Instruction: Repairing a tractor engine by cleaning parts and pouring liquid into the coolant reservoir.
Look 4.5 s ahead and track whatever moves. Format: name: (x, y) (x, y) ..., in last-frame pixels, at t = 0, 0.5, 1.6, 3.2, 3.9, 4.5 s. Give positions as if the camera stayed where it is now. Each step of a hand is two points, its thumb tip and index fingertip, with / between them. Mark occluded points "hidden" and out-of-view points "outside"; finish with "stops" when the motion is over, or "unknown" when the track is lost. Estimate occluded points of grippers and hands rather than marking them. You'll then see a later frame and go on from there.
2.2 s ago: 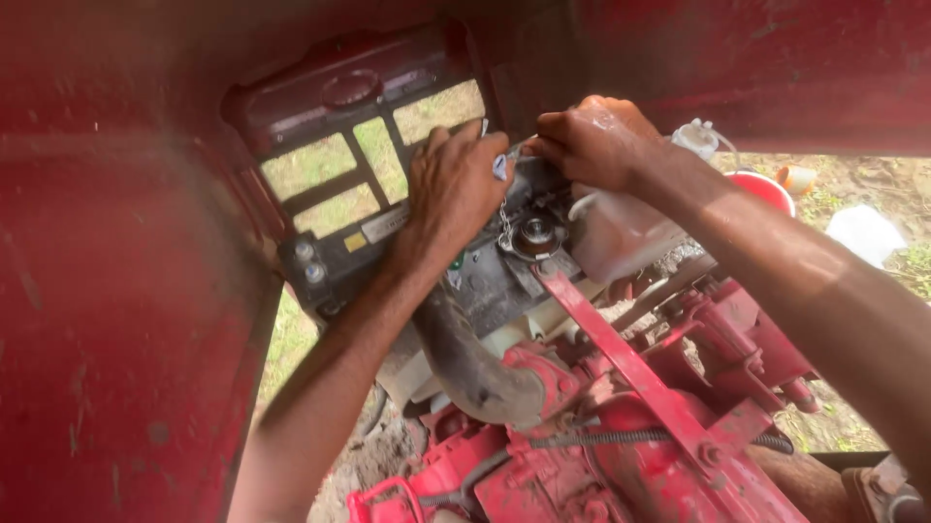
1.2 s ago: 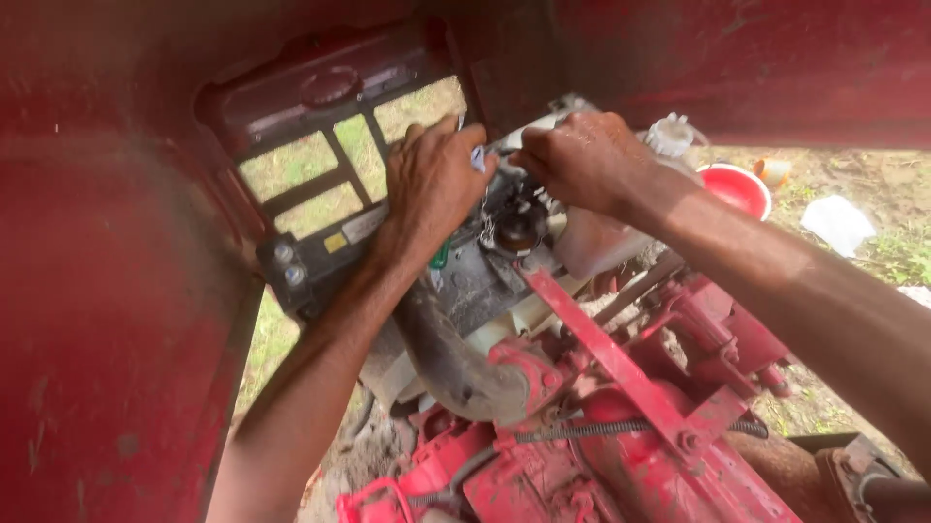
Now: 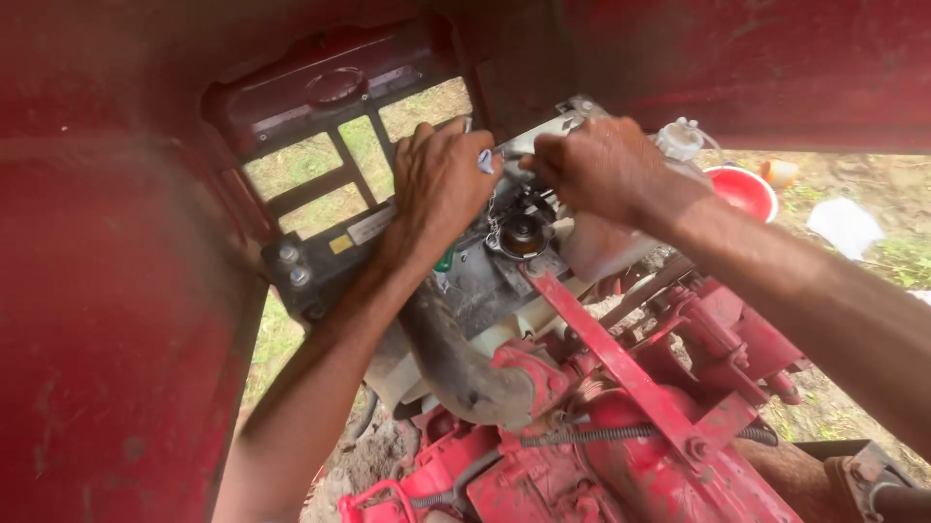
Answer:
pale blue rag: (486, 161) (479, 158) (659, 342) hidden outside outside
green-handled screwdriver: (444, 261) (451, 258) (692, 329) hidden hidden hidden
small metal wrench: (515, 161) (546, 79) hidden hidden hidden hidden
left hand: (502, 164)/(490, 146) (490, 156)/(481, 149) (661, 192)/(653, 228) unknown
right hand: (540, 163)/(562, 156) (586, 82)/(580, 75) (893, 455)/(819, 350) unknown

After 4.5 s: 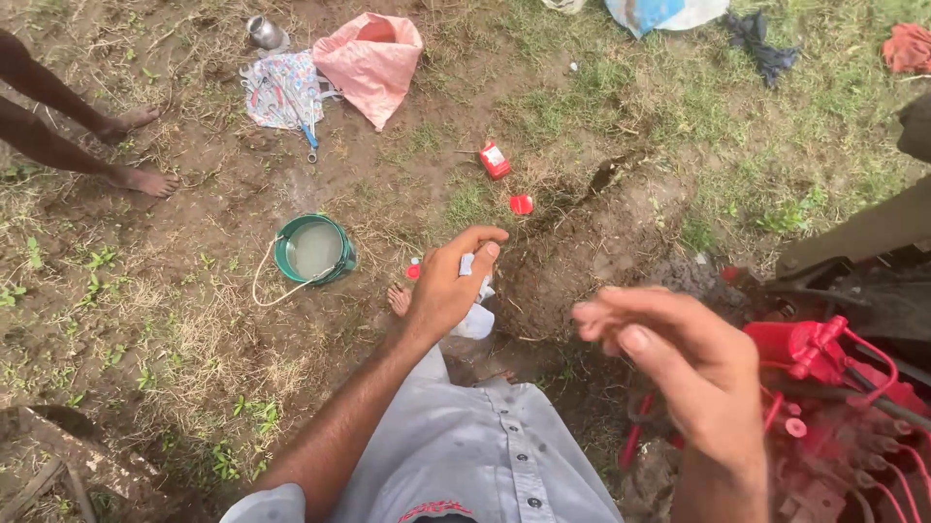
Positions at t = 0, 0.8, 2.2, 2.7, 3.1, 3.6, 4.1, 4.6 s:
steel pot: (265, 33) (265, 33) (267, 109) (455, 96) (566, 114) (467, 150) (384, 238) (388, 221)
pale blue rag: (474, 302) (501, 189) (293, 136) (466, 190) (576, 192) (463, 255) (412, 313) (413, 333)
left hand: (498, 249)/(507, 237) (504, 168)/(506, 181) (284, 130)/(264, 123) (476, 165)/(470, 180) (596, 162)/(590, 183) (451, 236)/(448, 242) (393, 302)/(396, 302) (400, 323)/(398, 315)
right hand: (633, 346)/(614, 307) (546, 211)/(526, 207) unknown

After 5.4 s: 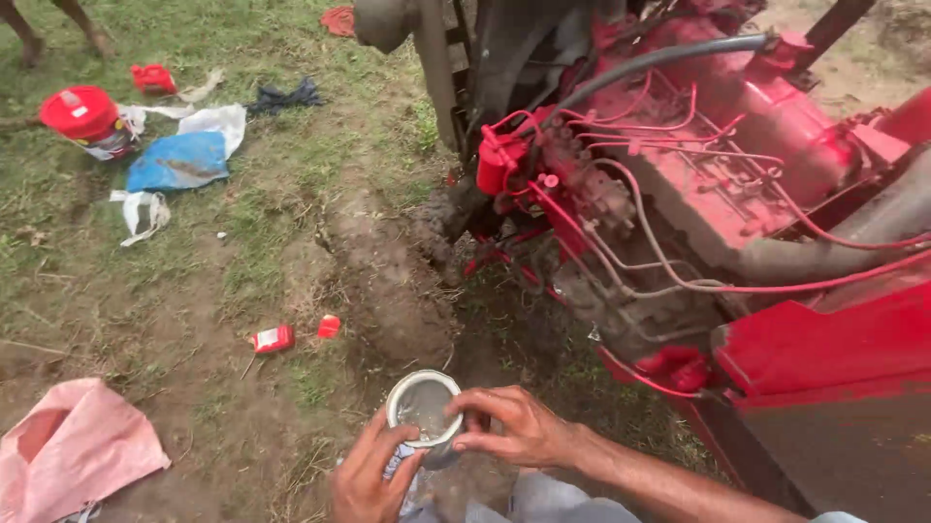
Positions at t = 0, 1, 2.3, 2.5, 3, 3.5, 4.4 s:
steel pot: (426, 417) outside outside outside outside outside outside
pale blue rag: (407, 487) (744, 137) hidden hidden hidden hidden hidden
left hand: (427, 446)/(417, 421) (772, 87)/(786, 55) outside outside outside outside outside
right hand: (466, 437)/(465, 405) outside outside outside outside outside outside

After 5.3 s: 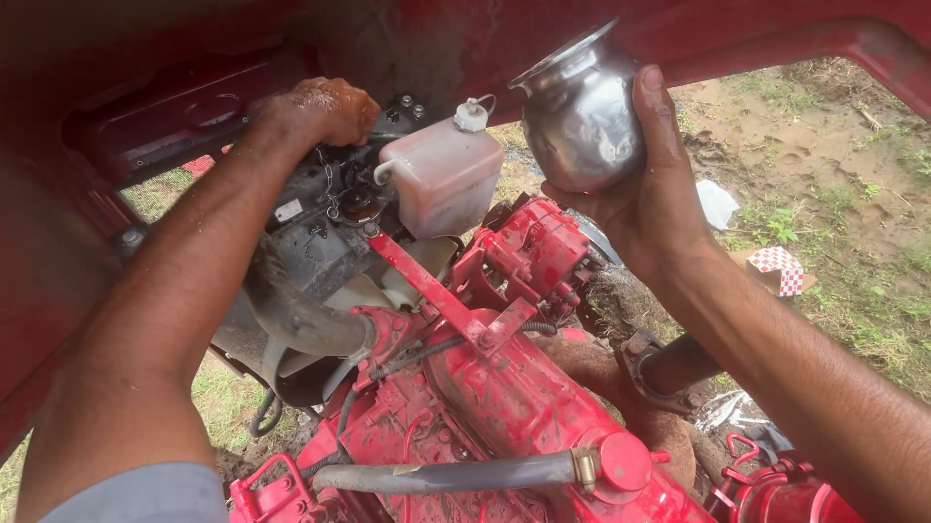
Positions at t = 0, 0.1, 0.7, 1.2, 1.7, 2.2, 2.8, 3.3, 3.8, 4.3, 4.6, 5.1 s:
steel pot: (580, 113) (579, 121) (559, 139) (423, 122) (410, 106) (404, 104) (371, 89) (360, 85) (355, 83) (356, 90) (358, 93) (368, 101)
left hand: (368, 142)/(371, 132) (396, 130)/(403, 127) (467, 56)/(487, 73) (433, 109)/(383, 110) (418, 97)/(372, 94) (418, 99)/(375, 96) (376, 70)/(337, 88) (361, 62)/(331, 86) (359, 61)/(321, 88) (359, 65)/(336, 83) (364, 71)/(336, 87) (374, 80)/(336, 95)
right hand: (659, 76)/(590, 78) (663, 86)/(585, 88) (656, 111)/(558, 108) (531, 147)/(531, 147) (489, 147)/(473, 139) (470, 147)/(461, 131) (468, 153)/(459, 140) (473, 157)/(460, 140) (482, 160)/(474, 152) (478, 162)/(469, 147) (481, 169)/(471, 163) (465, 157)/(451, 148)

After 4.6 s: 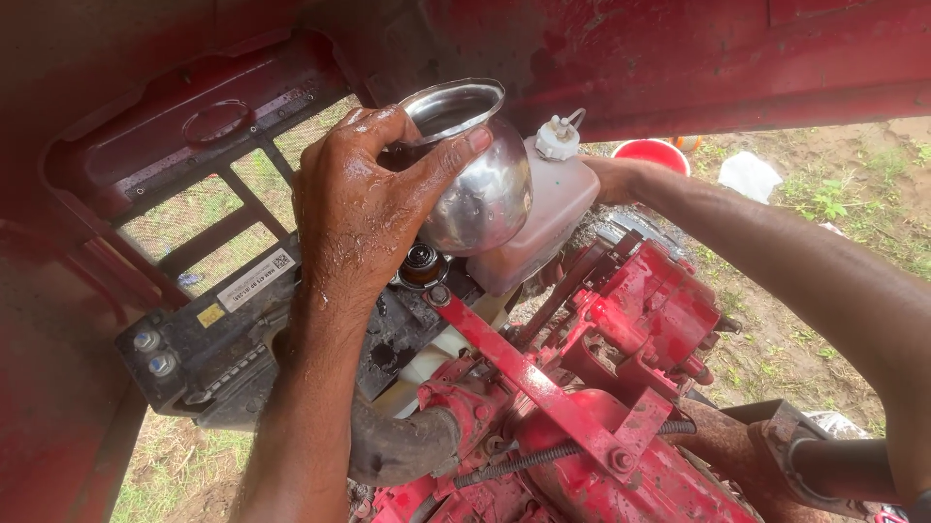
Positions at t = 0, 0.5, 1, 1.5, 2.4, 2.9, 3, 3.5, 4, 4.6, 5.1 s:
steel pot: (467, 170) (478, 178) (478, 177) (481, 180) (504, 184) (511, 185) (514, 187) (571, 213) (707, 319) (783, 292) (747, 232)
left hand: (484, 144)/(430, 158) (494, 153)/(428, 167) (498, 153)/(432, 168) (499, 157)/(433, 179) (529, 171)/(456, 178) (536, 176)/(461, 179) (538, 175)/(462, 177) (593, 231)/(523, 213) (681, 214)/(654, 160) (601, 157)/(574, 129) (578, 131)/(578, 132)
right hand: (554, 203)/(536, 192) (546, 199)/(520, 180) (581, 186)/(563, 176) (622, 197)/(643, 217) (581, 234)/(573, 232) (583, 223)/(563, 218) (593, 223)/(575, 217) (631, 300)/(598, 182) (730, 349)/(756, 314) (787, 311)/(803, 260) (742, 242)/(754, 190)

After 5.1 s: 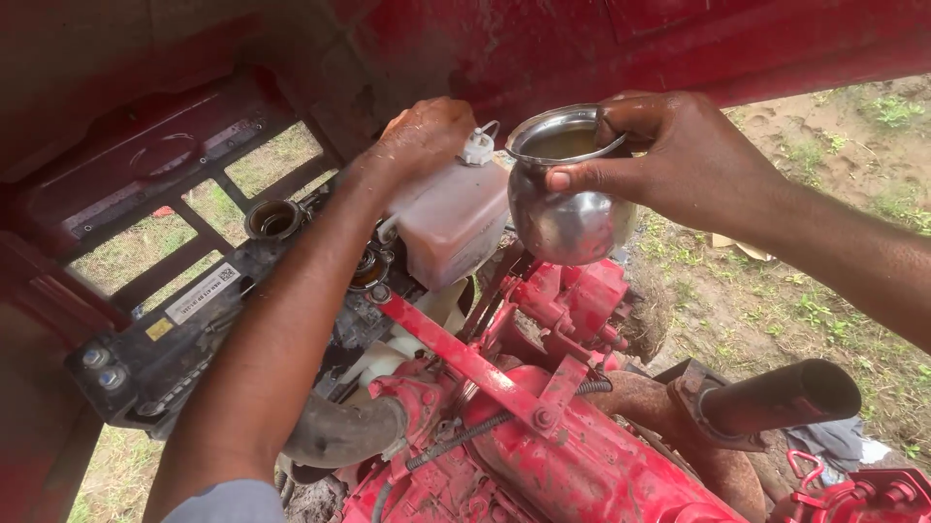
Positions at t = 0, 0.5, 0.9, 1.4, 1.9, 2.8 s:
steel pot: (570, 186) (574, 174) (542, 166) (564, 163) (574, 200) (621, 256)
left hand: (466, 128)/(471, 130) (488, 158)/(483, 124) (481, 150)/(475, 132) (482, 147)/(467, 126) (482, 183)/(479, 141) (452, 265)/(488, 233)
right hand: (559, 192)/(577, 155) (543, 161)/(587, 121) (491, 151)/(555, 129) (510, 144)/(514, 86) (496, 192)/(567, 150) (572, 249)/(622, 195)

